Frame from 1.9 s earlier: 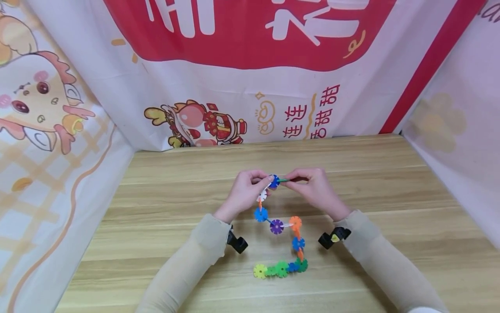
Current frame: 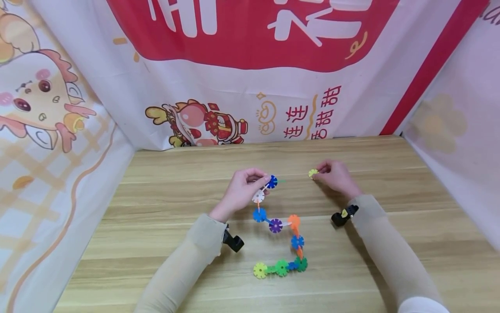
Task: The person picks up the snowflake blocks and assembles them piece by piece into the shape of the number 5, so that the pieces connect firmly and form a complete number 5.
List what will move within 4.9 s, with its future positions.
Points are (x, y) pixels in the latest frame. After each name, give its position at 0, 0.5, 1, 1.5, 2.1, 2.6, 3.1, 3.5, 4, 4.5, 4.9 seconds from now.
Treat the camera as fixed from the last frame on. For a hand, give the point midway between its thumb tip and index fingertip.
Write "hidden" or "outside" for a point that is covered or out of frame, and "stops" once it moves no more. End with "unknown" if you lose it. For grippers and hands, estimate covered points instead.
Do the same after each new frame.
yellow snowflake block: (313, 173) (300, 174) (294, 177) (291, 178) (285, 181) (285, 176) (285, 176) (285, 176) (282, 178) (280, 182) (278, 182)
right hand: (310, 174) (299, 172) (294, 172) (292, 173) (286, 176) (286, 173) (291, 174) (284, 233) (281, 259) (282, 256) (287, 242)

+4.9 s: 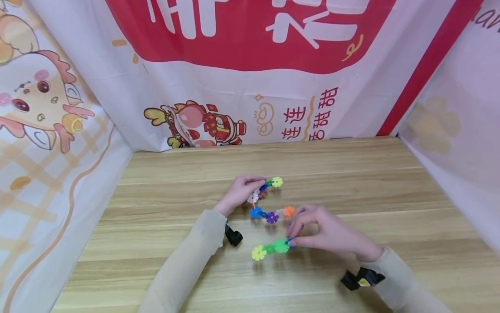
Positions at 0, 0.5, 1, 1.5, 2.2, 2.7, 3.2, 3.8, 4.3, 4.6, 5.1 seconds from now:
multicolored snowflake block assembly: (272, 217) (273, 207) (276, 196) (282, 191) (275, 183) (272, 178) (269, 179) (272, 176) (268, 179) (270, 186) (273, 191)
yellow snowflake block: (277, 182) (280, 189) (287, 197) (297, 206) (279, 218) (268, 213) (265, 211) (264, 210) (264, 218) (258, 228) (257, 229)
left hand: (261, 180) (264, 188) (261, 190) (262, 197) (245, 161) (251, 165) (247, 160) (243, 157) (237, 154) (240, 155) (247, 159)
right hand: (286, 241) (287, 202) (290, 176) (286, 168) (276, 162) (266, 162) (261, 165) (285, 173) (279, 184) (281, 195) (283, 200)

